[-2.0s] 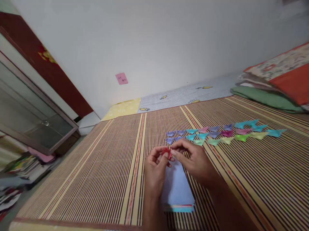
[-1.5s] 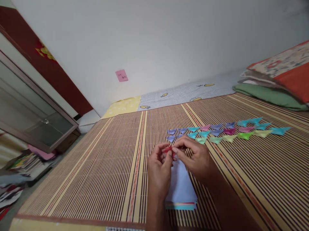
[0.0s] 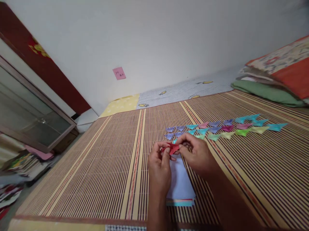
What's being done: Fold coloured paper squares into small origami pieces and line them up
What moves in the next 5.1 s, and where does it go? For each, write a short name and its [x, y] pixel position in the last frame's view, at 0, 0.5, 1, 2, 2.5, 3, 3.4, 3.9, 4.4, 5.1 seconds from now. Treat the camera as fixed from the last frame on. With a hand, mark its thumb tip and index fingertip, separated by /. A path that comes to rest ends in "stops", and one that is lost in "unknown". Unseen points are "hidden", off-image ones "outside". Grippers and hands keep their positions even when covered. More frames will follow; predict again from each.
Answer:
red origami piece: [173, 149] [172, 148] [168, 146] [170, 151] [168, 152] [171, 152] [174, 155] [172, 153] [174, 151] [267, 146]
left hand: [169, 147]/[171, 147] [170, 148]/[171, 146] [167, 145]/[167, 147] [170, 147]/[168, 148] [165, 144]/[165, 149] [169, 145]/[168, 147] [172, 147]/[170, 145] [169, 146]/[167, 145] [169, 145]/[168, 144] [161, 140]/[160, 140]
right hand: [179, 145]/[177, 146] [174, 147]/[171, 149] [172, 146]/[171, 152] [174, 147]/[174, 151] [174, 149]/[172, 154] [174, 147]/[172, 150] [175, 150]/[172, 155] [179, 144]/[178, 142] [179, 146]/[178, 146] [261, 135]/[266, 137]

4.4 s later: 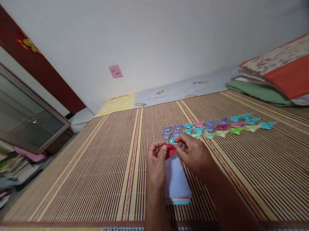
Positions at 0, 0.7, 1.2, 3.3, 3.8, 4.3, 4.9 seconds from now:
red origami piece: [170, 151] [251, 143] hidden hidden [261, 131] [269, 133] [269, 133]
creased lavender paper square: [175, 178] [175, 178] [175, 178] [175, 178] [175, 178] [175, 178] [162, 177]
left hand: [166, 144]/[165, 144] [158, 140]/[157, 140] [162, 140]/[160, 140] unknown
right hand: [176, 145]/[175, 146] [253, 133]/[257, 136] unknown

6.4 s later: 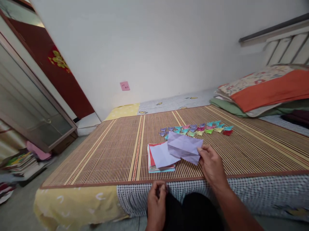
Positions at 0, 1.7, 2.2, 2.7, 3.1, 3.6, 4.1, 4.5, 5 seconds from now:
creased lavender paper square: [185, 147] [188, 198] [199, 192] [197, 195] [192, 194] outside [198, 205] [191, 202] [192, 200]
right hand: [198, 147]/[200, 149] [212, 205]/[217, 215] [217, 191]/[214, 178] [217, 198]/[216, 202] [209, 214]/[203, 208] [217, 221]/outside [215, 217]/[209, 215] [224, 218]/[208, 215] [220, 221]/[208, 219]

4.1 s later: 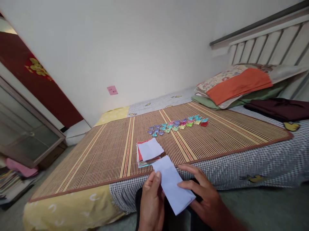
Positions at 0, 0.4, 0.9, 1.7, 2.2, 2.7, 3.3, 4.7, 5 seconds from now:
creased lavender paper square: [172, 184] [167, 182] [169, 181] [165, 178] [164, 178] [168, 176] [162, 172] [168, 176] [169, 179]
left hand: [163, 171]/[163, 169] [159, 170]/[157, 167] [161, 171]/[162, 165] [165, 176]/[167, 174] [164, 175]/[166, 177] [174, 183]/[175, 180] [164, 177]/[163, 176] unknown
right hand: [185, 190]/[179, 188] [190, 189]/[178, 188] [187, 192]/[178, 192] [185, 196]/[172, 189] [185, 190]/[177, 184] [181, 180]/[184, 191] [181, 182]/[182, 183] [177, 179]/[179, 188] [178, 179]/[182, 187]

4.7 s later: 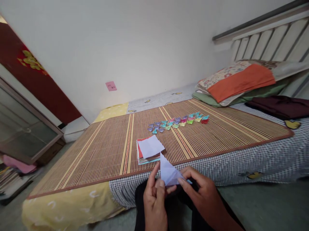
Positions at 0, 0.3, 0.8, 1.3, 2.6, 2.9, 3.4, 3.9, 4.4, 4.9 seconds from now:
creased lavender paper square: [169, 173] [171, 177] [172, 179] [177, 189] [167, 184] [172, 186] [175, 189] [173, 185] [168, 177] [163, 179]
right hand: [179, 177]/[181, 186] [180, 177]/[184, 185] [185, 174]/[185, 169] [179, 178]/[179, 183] [176, 178]/[169, 177] [182, 179]/[172, 178] [184, 180]/[174, 181] [174, 175]/[176, 184] [174, 178]/[183, 187] [181, 170]/[177, 170]

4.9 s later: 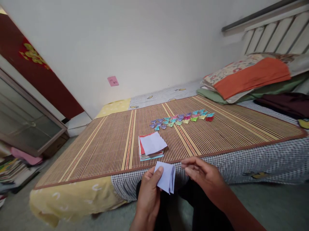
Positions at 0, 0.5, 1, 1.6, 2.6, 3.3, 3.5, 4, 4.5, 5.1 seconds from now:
creased lavender paper square: [166, 177] [171, 182] [175, 180] [176, 186] [174, 183] [175, 188] [174, 188] [176, 190] [177, 188] [180, 187]
left hand: [165, 166]/[168, 168] [171, 168]/[175, 171] [172, 179]/[165, 168] [172, 180]/[170, 181] [167, 175]/[166, 184] [173, 175]/[171, 178] [173, 175]/[169, 181] [175, 177]/[168, 184] [171, 173]/[169, 181] [172, 173]/[169, 182]
right hand: [184, 169]/[181, 168] [179, 180]/[174, 181] [177, 172]/[181, 180] [178, 176]/[183, 186] [176, 173]/[182, 181] [174, 177]/[182, 184] [174, 178]/[181, 184] [175, 178]/[182, 187] [176, 176]/[176, 172] [177, 172]/[182, 178]

